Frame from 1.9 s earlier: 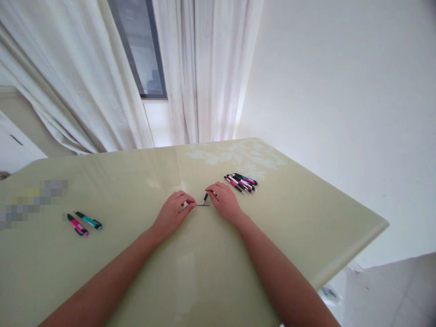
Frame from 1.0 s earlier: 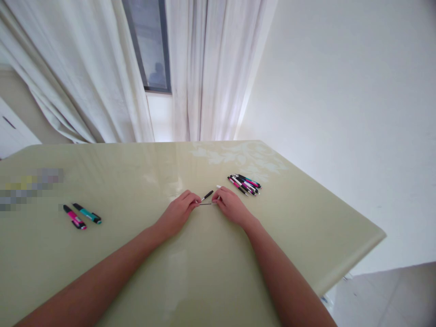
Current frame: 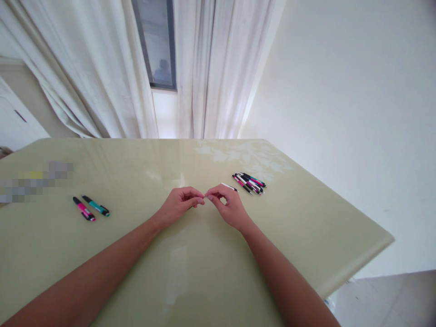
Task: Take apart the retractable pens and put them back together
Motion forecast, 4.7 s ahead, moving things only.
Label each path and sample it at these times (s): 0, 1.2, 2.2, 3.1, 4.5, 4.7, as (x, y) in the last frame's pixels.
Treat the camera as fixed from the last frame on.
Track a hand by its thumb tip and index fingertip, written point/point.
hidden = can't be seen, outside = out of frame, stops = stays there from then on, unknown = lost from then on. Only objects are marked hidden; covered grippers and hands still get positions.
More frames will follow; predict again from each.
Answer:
thin ink refill of white pen: (204, 197) (212, 185) (208, 189) (207, 192) (211, 192) (211, 191)
left hand: (203, 199)/(203, 199) (204, 196)/(209, 188) (194, 186)/(198, 183) (193, 185)/(197, 183) (197, 190)/(201, 188) (197, 190)/(201, 187)
right hand: (210, 195)/(206, 196) (210, 192)/(210, 195) (214, 194)/(212, 196) (214, 194)/(211, 196) (227, 183)/(226, 183) (227, 189)/(228, 187)

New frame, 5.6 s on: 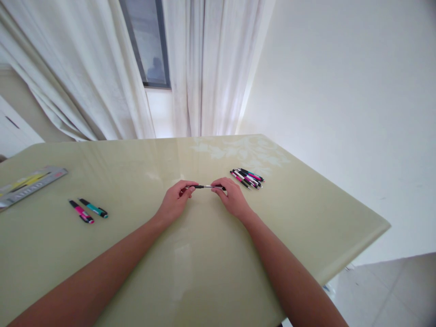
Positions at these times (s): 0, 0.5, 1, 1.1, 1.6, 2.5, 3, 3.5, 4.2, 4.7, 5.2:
white pen barrel: (217, 187) (223, 184) (217, 187) (215, 188) (216, 190) (217, 192) (216, 191) (217, 191) (220, 190) (251, 168) (249, 174)
black grip section of white pen: (198, 187) (193, 182) (200, 188) (199, 188) (200, 190) (201, 191) (200, 190) (201, 190) (204, 192) (241, 161) hidden
left hand: (194, 187)/(198, 185) (190, 183)/(193, 180) (196, 188)/(199, 185) (196, 189)/(199, 186) (197, 191)/(201, 188) (199, 191)/(197, 189) (197, 186)/(198, 191) (197, 188)/(199, 188) (201, 195)/(202, 198) (156, 175)/(155, 176) (99, 193)/(106, 188)
right hand: (213, 188)/(211, 187) (218, 182)/(216, 182) (213, 188)/(210, 187) (212, 190)/(209, 188) (211, 190)/(208, 191) (213, 189)/(214, 200) (213, 188)/(213, 199) (213, 188)/(213, 199) (213, 184)/(216, 179) (251, 167)/(248, 167) (253, 176)/(251, 174)

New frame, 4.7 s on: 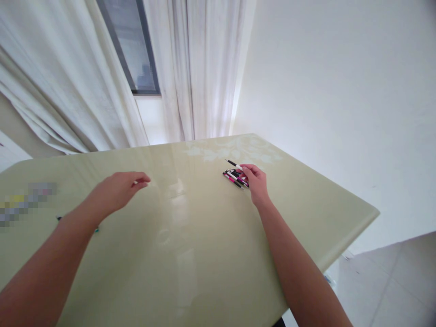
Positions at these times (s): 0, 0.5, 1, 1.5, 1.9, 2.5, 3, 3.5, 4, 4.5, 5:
teal pen barrel: (85, 226) (85, 226) (61, 228) (144, 220) (195, 195) (203, 195) (199, 198) (199, 200) (199, 199) (201, 196) (209, 188)
black grip section of teal pen: (72, 218) (72, 218) (110, 211) (148, 204) (182, 192) (189, 193) (189, 199) (188, 202) (189, 201) (175, 195) (174, 193)
pink and black pen: (59, 219) (59, 219) (72, 211) (51, 228) stops
left hand: (147, 183)/(146, 184) (89, 207)/(96, 201) (90, 215)/(90, 210) (168, 193)/(167, 191) (180, 189)/(177, 189) (190, 196)/(188, 200) (190, 197)/(188, 208) (191, 197)/(190, 209) (191, 197)/(190, 210) (188, 195)/(188, 193) (185, 192)/(183, 190)
right hand: (242, 167)/(239, 167) (246, 175)/(244, 174) (244, 175)/(243, 174) (237, 173)/(235, 174) (196, 198)/(194, 201) (200, 197)/(197, 203) (199, 198)/(199, 205) (199, 199)/(200, 206) (200, 199)/(199, 206) (201, 195)/(202, 202) (209, 189)/(208, 190)

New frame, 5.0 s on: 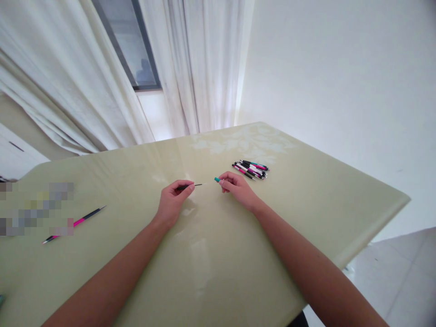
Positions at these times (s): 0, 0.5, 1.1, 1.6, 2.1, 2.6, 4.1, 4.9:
black grip section of teal pen: (185, 187) (191, 192) (184, 188) (196, 193) (196, 195) (198, 196) (208, 209) (206, 191)
thin ink refill of teal pen: (198, 184) (206, 192) (208, 190) hidden hidden hidden (213, 199) (213, 199)
left hand: (195, 186)/(193, 184) (202, 193)/(198, 191) (196, 186)/(194, 187) (204, 194)/(204, 191) (202, 195)/(205, 193) (202, 195)/(207, 194) (215, 213)/(216, 209) (202, 193)/(205, 186)
right hand: (219, 182)/(218, 183) (208, 198)/(207, 191) (220, 192)/(220, 194) (206, 194)/(206, 203) (206, 196)/(204, 198) (207, 198)/(205, 198) (230, 180)/(228, 181) (213, 193)/(213, 194)

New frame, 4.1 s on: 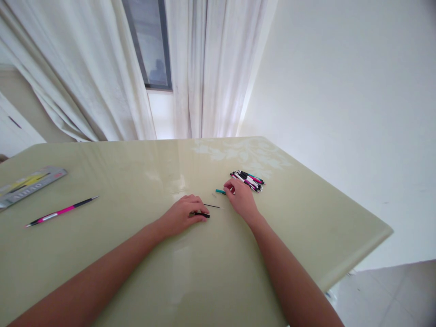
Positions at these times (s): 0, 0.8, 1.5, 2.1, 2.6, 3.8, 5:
black grip section of teal pen: (202, 214) (202, 196) (204, 200) (204, 200) (204, 200) (204, 200) (199, 193)
thin ink refill of teal pen: (212, 206) (212, 206) (210, 206) hidden hidden (201, 196) (208, 189)
left hand: (208, 219)/(209, 216) (198, 197)/(201, 191) (202, 203)/(201, 206) (201, 200)/(201, 200) (200, 198)/(200, 199) (197, 196)/(193, 195) (195, 195)/(200, 193)
right hand: (226, 189)/(225, 189) (208, 199)/(208, 200) (213, 194)/(212, 196) (202, 198)/(204, 200) (202, 200)/(203, 199) (205, 196)/(205, 195) (211, 189)/(212, 188)

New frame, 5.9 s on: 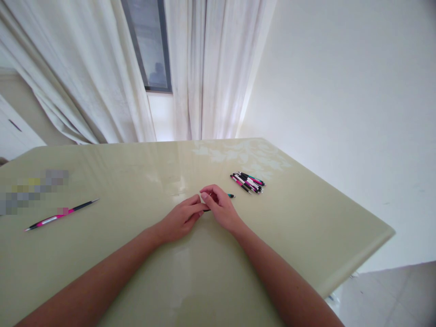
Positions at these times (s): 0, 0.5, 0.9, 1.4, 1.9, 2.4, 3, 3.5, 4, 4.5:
teal pen barrel: (230, 196) (222, 194) (212, 195) (216, 192) (211, 197) (208, 198) (209, 199) (213, 196) stops
black grip section of teal pen: (193, 193) (191, 193) (194, 196) (182, 191) (192, 198) (191, 198) (192, 200) (196, 196) (200, 196) (202, 195)
thin ink refill of teal pen: (203, 193) (200, 193) (198, 192) (194, 190) hidden hidden hidden hidden hidden hidden
left hand: (203, 213)/(216, 210) (195, 194)/(199, 193) (198, 197)/(201, 195) (192, 190)/(192, 190) (199, 200)/(200, 197) (200, 200)/(200, 197) (201, 202)/(201, 199) (198, 197)/(197, 195) (196, 193)/(195, 191) (197, 196)/(197, 198)
right hand: (203, 193)/(201, 193) (223, 196)/(222, 195) (211, 197)/(211, 196) (215, 194)/(215, 192) (208, 198)/(207, 198) (207, 199)/(207, 198) (206, 199)/(206, 200) (212, 191)/(213, 201) (213, 190)/(214, 199) (214, 189)/(215, 196)

